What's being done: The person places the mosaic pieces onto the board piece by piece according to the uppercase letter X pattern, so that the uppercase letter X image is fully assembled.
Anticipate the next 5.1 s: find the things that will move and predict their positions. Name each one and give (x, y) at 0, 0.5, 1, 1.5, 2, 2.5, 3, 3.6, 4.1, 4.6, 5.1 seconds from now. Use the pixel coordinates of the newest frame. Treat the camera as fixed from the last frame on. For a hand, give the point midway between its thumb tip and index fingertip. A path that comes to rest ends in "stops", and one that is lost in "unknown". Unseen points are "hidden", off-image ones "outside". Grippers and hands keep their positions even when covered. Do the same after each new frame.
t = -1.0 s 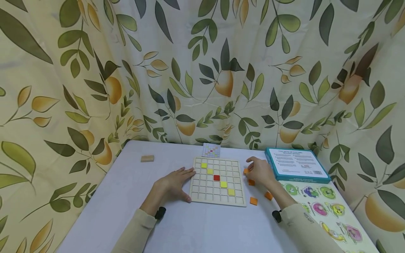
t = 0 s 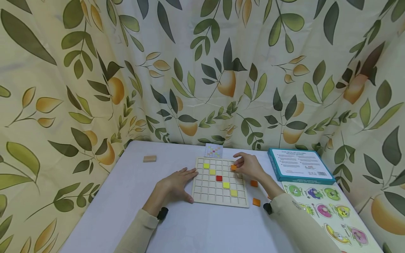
orange square mosaic tile: (254, 183) (254, 183) (254, 183) (254, 183) (254, 183) (254, 183) (252, 179) (241, 174) (233, 172) (227, 172) (226, 173)
right hand: (241, 164) (240, 165) (240, 165) (246, 165) (255, 176) (260, 181) (257, 176) (246, 170) (239, 168) (233, 168) (232, 169)

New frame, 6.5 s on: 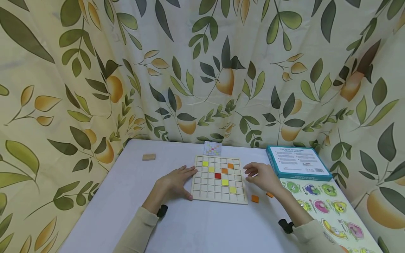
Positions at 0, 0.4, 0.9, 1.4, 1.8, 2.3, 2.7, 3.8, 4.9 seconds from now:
orange square mosaic tile: (255, 199) (255, 199) (255, 199) (254, 199) (254, 196) (243, 185) (228, 181) (210, 180) (211, 180)
right hand: (252, 173) (259, 184) (263, 197) (260, 196) (260, 193) (250, 181) (235, 178) (217, 177) (218, 178)

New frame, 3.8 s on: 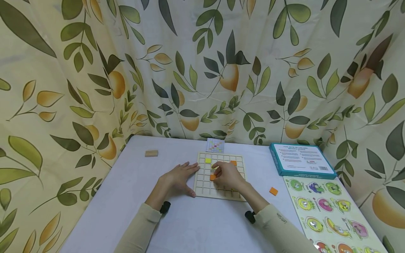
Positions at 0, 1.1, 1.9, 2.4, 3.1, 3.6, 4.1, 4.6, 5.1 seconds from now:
orange square mosaic tile: (273, 191) (273, 191) (273, 191) (273, 191) (273, 190) (274, 190) (263, 183) (245, 178) (227, 177)
right hand: (220, 174) (221, 176) (229, 175) (258, 179) (277, 189) (282, 189) (271, 181) (252, 175) (235, 173)

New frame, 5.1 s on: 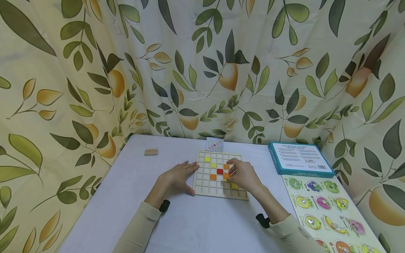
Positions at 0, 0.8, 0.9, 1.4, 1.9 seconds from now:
orange square mosaic tile: (227, 176) (208, 178) (207, 179) (206, 182) (205, 183)
right hand: (234, 171) (214, 175) (213, 175) (212, 177) (213, 179)

